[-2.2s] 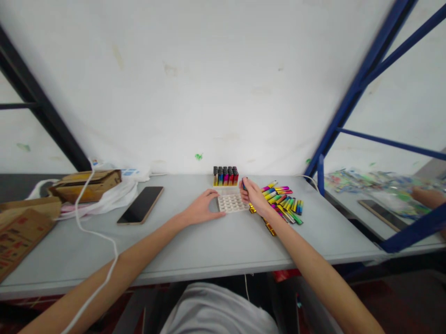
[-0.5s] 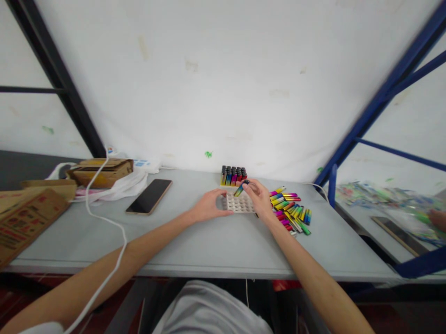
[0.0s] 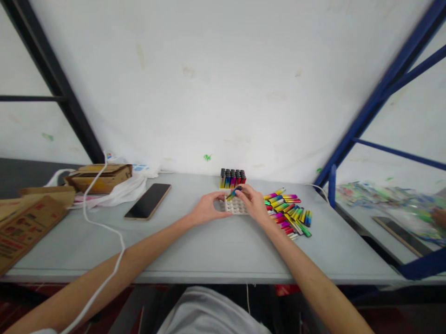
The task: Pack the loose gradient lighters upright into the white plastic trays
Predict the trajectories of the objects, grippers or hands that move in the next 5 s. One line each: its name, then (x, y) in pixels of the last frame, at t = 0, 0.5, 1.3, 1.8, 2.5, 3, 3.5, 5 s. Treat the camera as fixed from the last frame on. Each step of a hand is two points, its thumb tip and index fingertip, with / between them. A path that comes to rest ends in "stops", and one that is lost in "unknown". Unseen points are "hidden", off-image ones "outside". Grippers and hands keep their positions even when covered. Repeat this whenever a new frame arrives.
yellow-gold gradient lighter: hidden hidden hidden (273, 182) (246, 190) (245, 190) (237, 201) (227, 200)
right hand: (236, 191)/(236, 189) (234, 193)/(233, 190) (271, 189)/(270, 185) (273, 180)/(273, 179) (240, 186)/(246, 199) (240, 189)/(245, 200) (234, 190)/(237, 198) (257, 196)/(258, 194)

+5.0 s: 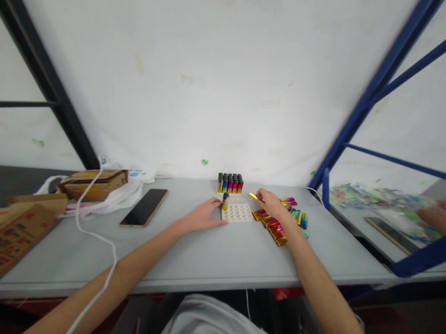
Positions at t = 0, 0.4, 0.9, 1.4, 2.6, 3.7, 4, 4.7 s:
green-gold gradient lighter: (256, 198) (249, 199) (247, 197) (244, 200) (227, 206) stops
magenta-gold gradient lighter: hidden hidden hidden hidden (265, 200) (247, 188) (249, 191) (250, 196)
right hand: (254, 199)/(255, 197) (246, 190)/(250, 198) (239, 193)/(245, 204) (236, 196)/(239, 204) (225, 205)/(232, 211) (245, 193)/(251, 176) (243, 190)/(245, 192) (241, 191)/(246, 203)

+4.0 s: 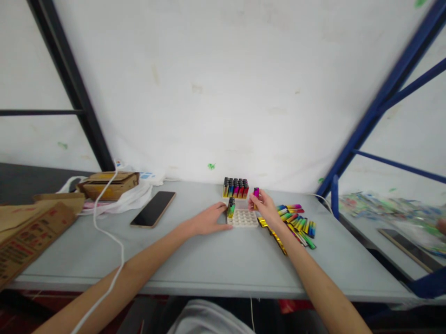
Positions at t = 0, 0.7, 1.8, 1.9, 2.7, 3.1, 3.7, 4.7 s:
magenta-gold gradient lighter: (256, 197) (256, 201) (232, 212) stops
blue-gold gradient lighter: hidden (278, 208) (278, 208) (278, 208) (268, 201) (263, 197) (251, 206) (255, 204)
right hand: (249, 195)/(251, 197) (247, 196)/(252, 209) (231, 215)/(238, 220) (239, 206)/(243, 214) (272, 205)/(271, 204) (261, 199)/(260, 188) (242, 203)/(250, 213) (246, 198)/(249, 208)

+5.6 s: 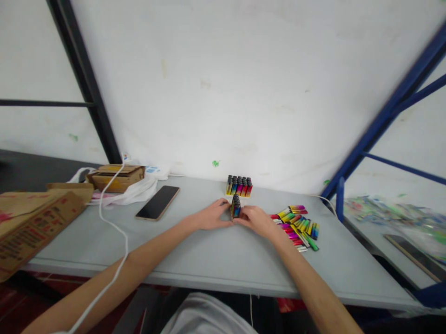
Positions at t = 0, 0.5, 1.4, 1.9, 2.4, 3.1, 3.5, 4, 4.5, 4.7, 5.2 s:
yellow-gold gradient lighter: (284, 212) (278, 208) (269, 202) (265, 204) (265, 197) (249, 210) (241, 206) stops
red-gold gradient lighter: hidden hidden (271, 213) (271, 213) (271, 213) (271, 213) (271, 213) (271, 213) (268, 211) (268, 211) (265, 200)
right hand: (233, 219)/(240, 222) (274, 200)/(273, 200) (268, 207)/(268, 207) (261, 192)/(260, 202) (258, 192)/(260, 205) (245, 199)/(247, 208) (239, 205)/(243, 211) (240, 207)/(243, 211) (254, 210)/(253, 205) (268, 214)/(267, 212) (263, 191)/(263, 198)

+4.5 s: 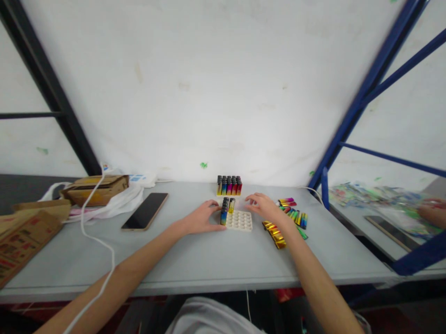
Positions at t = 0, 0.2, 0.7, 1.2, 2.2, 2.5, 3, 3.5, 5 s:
red-gold gradient lighter: (255, 207) (256, 207) (250, 197) (249, 198) (236, 207) (232, 209) stops
right hand: (245, 207)/(245, 203) (260, 209)/(259, 208) (252, 188)/(253, 195) (241, 193)/(247, 204) (235, 201)/(239, 209) (230, 207)/(238, 215) (264, 193)/(267, 195) unknown

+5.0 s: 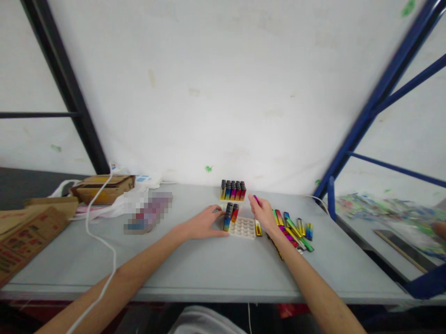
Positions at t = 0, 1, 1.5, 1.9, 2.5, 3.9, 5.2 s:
magenta-gold gradient lighter: (257, 201) (243, 214) (235, 217) (234, 216) (234, 216) (234, 216) hidden
yellow-gold gradient lighter: (258, 227) (258, 227) (258, 227) (258, 227) (258, 211) (250, 206) (234, 220)
right hand: (249, 195)/(254, 208) (238, 210)/(247, 220) (236, 213)/(244, 221) (251, 215)/(253, 213) (253, 201)/(253, 201) (250, 194)/(244, 205) (234, 215)/(242, 222)

